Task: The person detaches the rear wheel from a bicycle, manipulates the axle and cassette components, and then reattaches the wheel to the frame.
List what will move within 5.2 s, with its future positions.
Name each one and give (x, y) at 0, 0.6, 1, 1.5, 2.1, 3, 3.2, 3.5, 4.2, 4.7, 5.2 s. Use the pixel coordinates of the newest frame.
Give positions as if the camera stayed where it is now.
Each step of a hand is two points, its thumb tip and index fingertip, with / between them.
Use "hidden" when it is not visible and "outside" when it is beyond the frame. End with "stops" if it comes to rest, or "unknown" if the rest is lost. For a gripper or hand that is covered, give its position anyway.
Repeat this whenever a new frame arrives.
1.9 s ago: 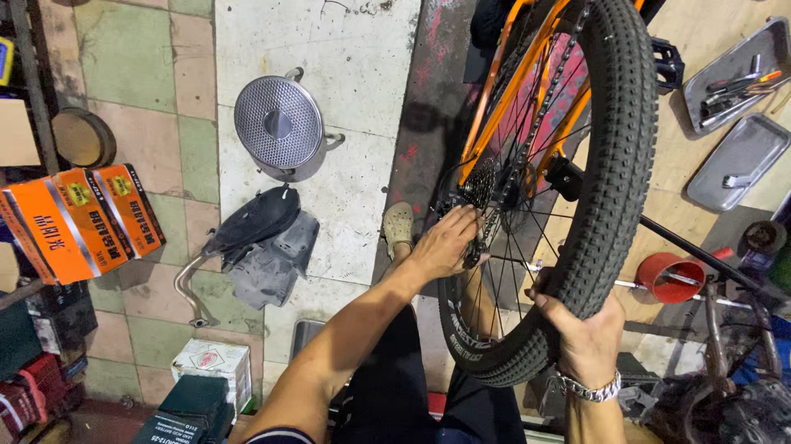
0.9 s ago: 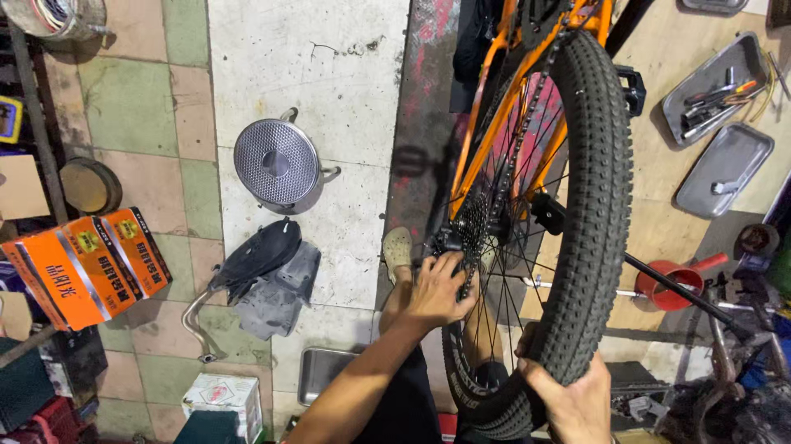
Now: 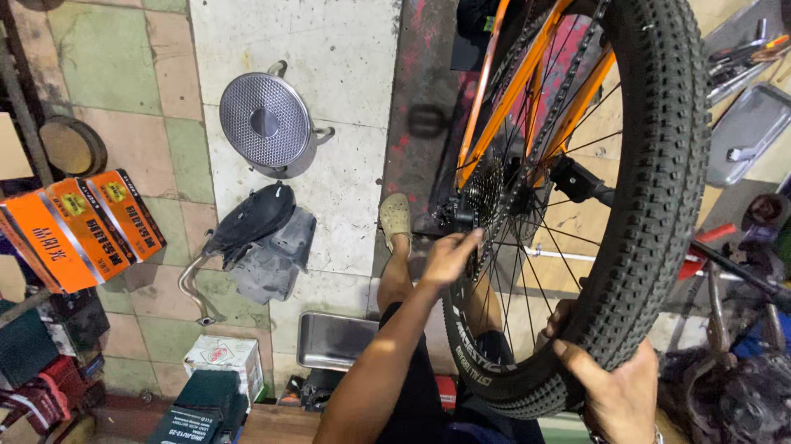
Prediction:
rear bicycle wheel with black tire and cassette: (556, 200) (575, 212) (586, 236) (579, 271) (564, 347) (571, 431) (582, 419) (569, 361) (462, 323) (469, 326) (460, 320)
black rear derailleur: (457, 218) (450, 228) (452, 227) (451, 226) (446, 236) stops
left hand: (476, 235)/(472, 247) (472, 246)/(461, 255) (458, 262)/(448, 245) (464, 255)/(456, 252) (469, 324)/(468, 293) (505, 375)/(487, 373) (501, 369)/(492, 357) (436, 316)/(426, 306) (388, 298)/(392, 280) (408, 310)/(402, 294) (410, 316)/(403, 304)
right hand: (562, 348)/(571, 314) (617, 371)/(630, 312) (634, 412)/(654, 353) outside/(584, 408) outside outside outside outside/(532, 432) (336, 407)/(322, 407) (441, 358)/(456, 351) (418, 345)/(426, 341)

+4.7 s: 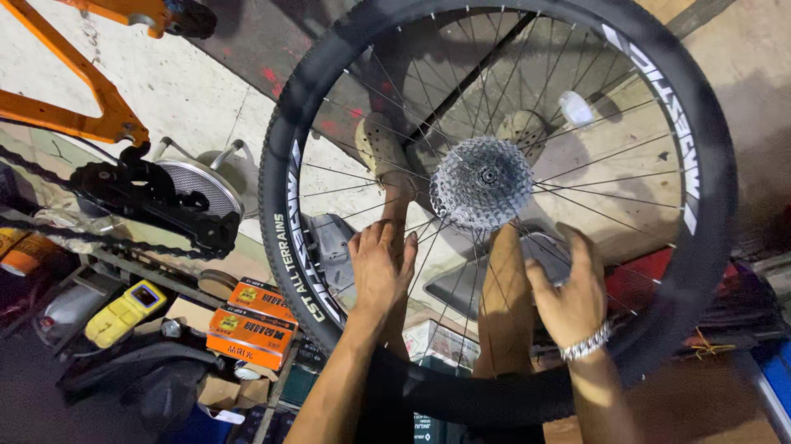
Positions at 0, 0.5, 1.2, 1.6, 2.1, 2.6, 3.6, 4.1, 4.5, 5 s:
rear bicycle wheel with black tire and cassette: (492, 197) (485, 191) (495, 136) (485, 131) (472, 76) (434, 17) (441, 24) outside stops
left hand: (412, 237)/(392, 223) (424, 242)/(406, 233) (418, 219)/(397, 207) (422, 214)/(401, 201) (412, 170)/(391, 157) (391, 102)/(370, 92) (398, 101)/(377, 82) (411, 168)/(395, 145) (366, 252)/(359, 239) (283, 338)/(276, 306)
right hand: (531, 263)/(563, 229) (513, 252)/(532, 232) (525, 192)/(541, 177) (532, 198)/(547, 187) (522, 152)/(534, 129) (482, 93)/(486, 77) (478, 99)/(490, 68) (471, 180)/(477, 163) (452, 266)/(452, 244) (353, 368)/(357, 315)

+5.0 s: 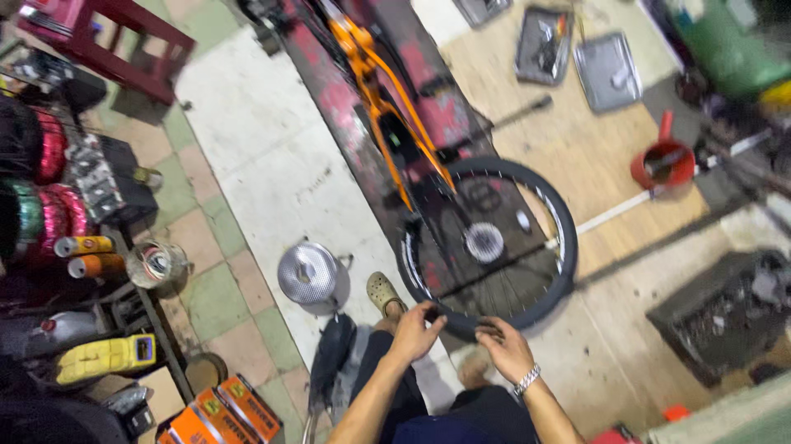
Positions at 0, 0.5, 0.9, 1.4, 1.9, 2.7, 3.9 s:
left hand: (444, 319)/(438, 310) (292, 230)/(294, 228) (245, 143)/(251, 145) (142, 10)/(153, 18) outside outside outside
right hand: (478, 333)/(479, 318) (360, 237)/(363, 223) (289, 136)/(295, 126) outside outside outside outside

